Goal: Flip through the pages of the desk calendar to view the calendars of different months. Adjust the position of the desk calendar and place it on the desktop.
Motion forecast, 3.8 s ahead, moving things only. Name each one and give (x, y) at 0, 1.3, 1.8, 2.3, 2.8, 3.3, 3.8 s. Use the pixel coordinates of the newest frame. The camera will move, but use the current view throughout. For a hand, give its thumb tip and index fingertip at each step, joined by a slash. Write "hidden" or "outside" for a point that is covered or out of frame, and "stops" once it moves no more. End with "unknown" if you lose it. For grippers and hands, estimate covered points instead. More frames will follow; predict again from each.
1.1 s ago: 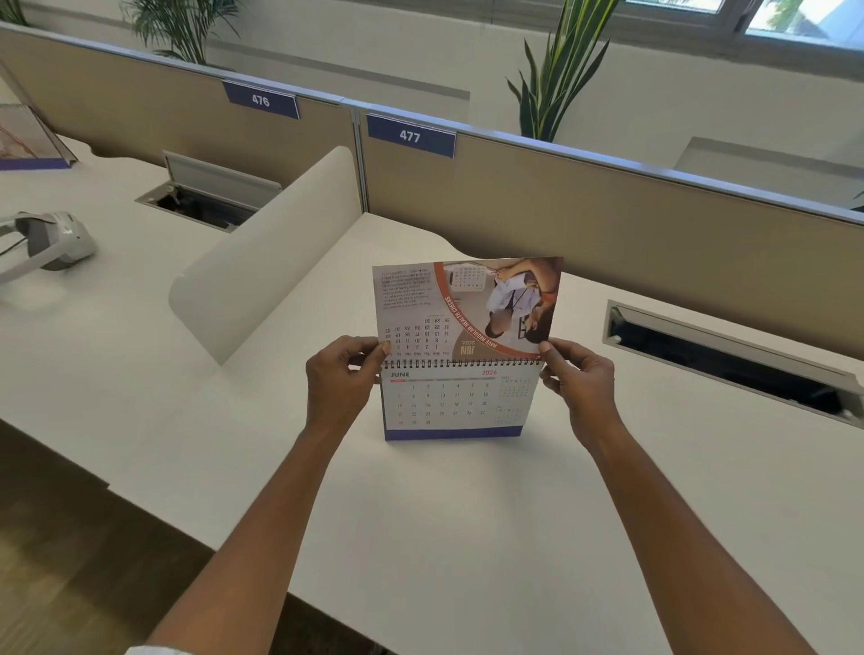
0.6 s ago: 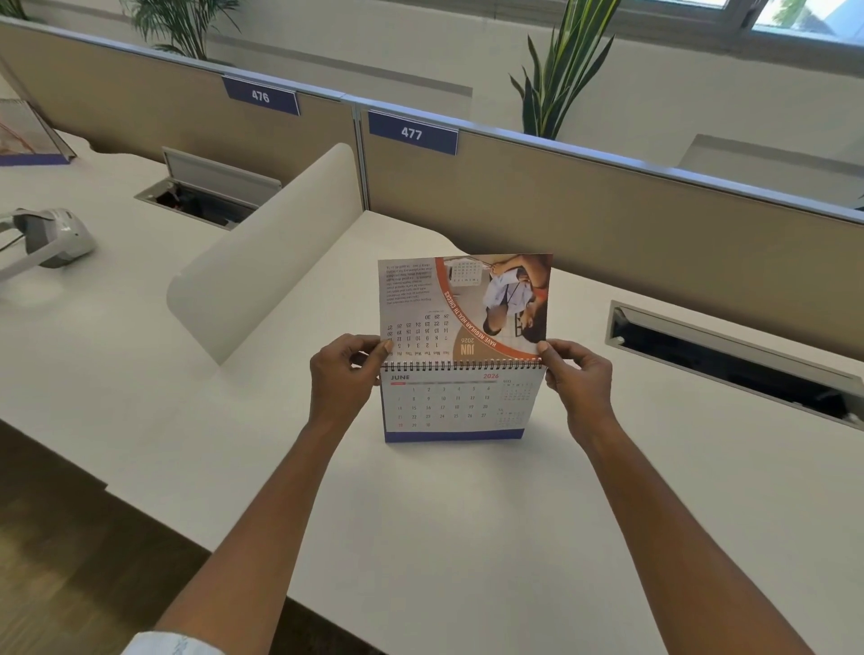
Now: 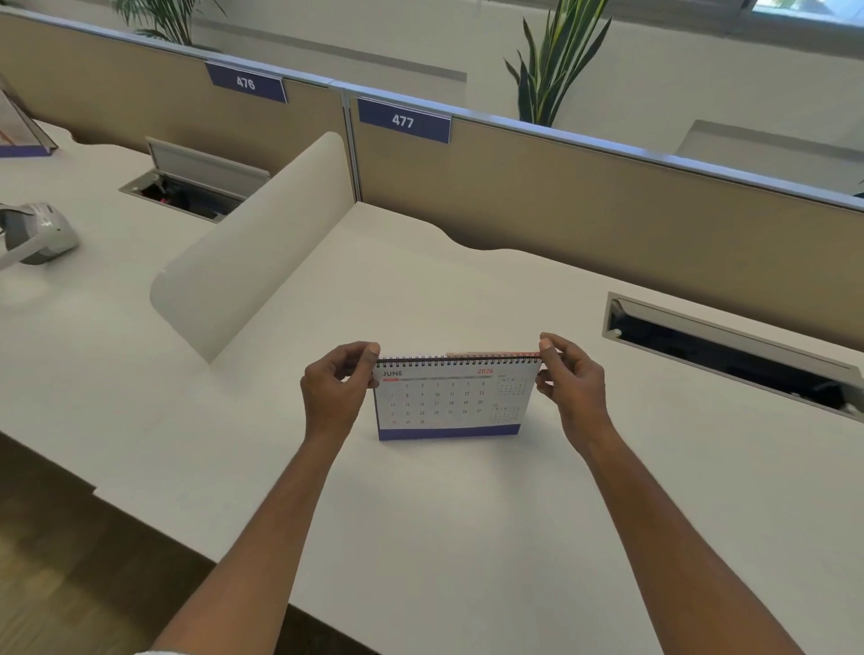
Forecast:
spiral-bound desk calendar: (452, 397) (453, 397) (453, 393) (448, 346) (417, 285) (401, 259) (402, 262)
left hand: (372, 346)/(376, 348) (361, 387)/(389, 394) (361, 374)/(393, 378) (365, 328)/(395, 339) (342, 264)/(369, 277) (339, 257)/(355, 258) (351, 301)/(343, 286)
right hand: (545, 343)/(535, 342) (534, 413)/(518, 383) (527, 424)/(518, 377) (513, 367)/(513, 329) (475, 299)/(475, 268) (450, 278)/(455, 245) (458, 296)/(451, 276)

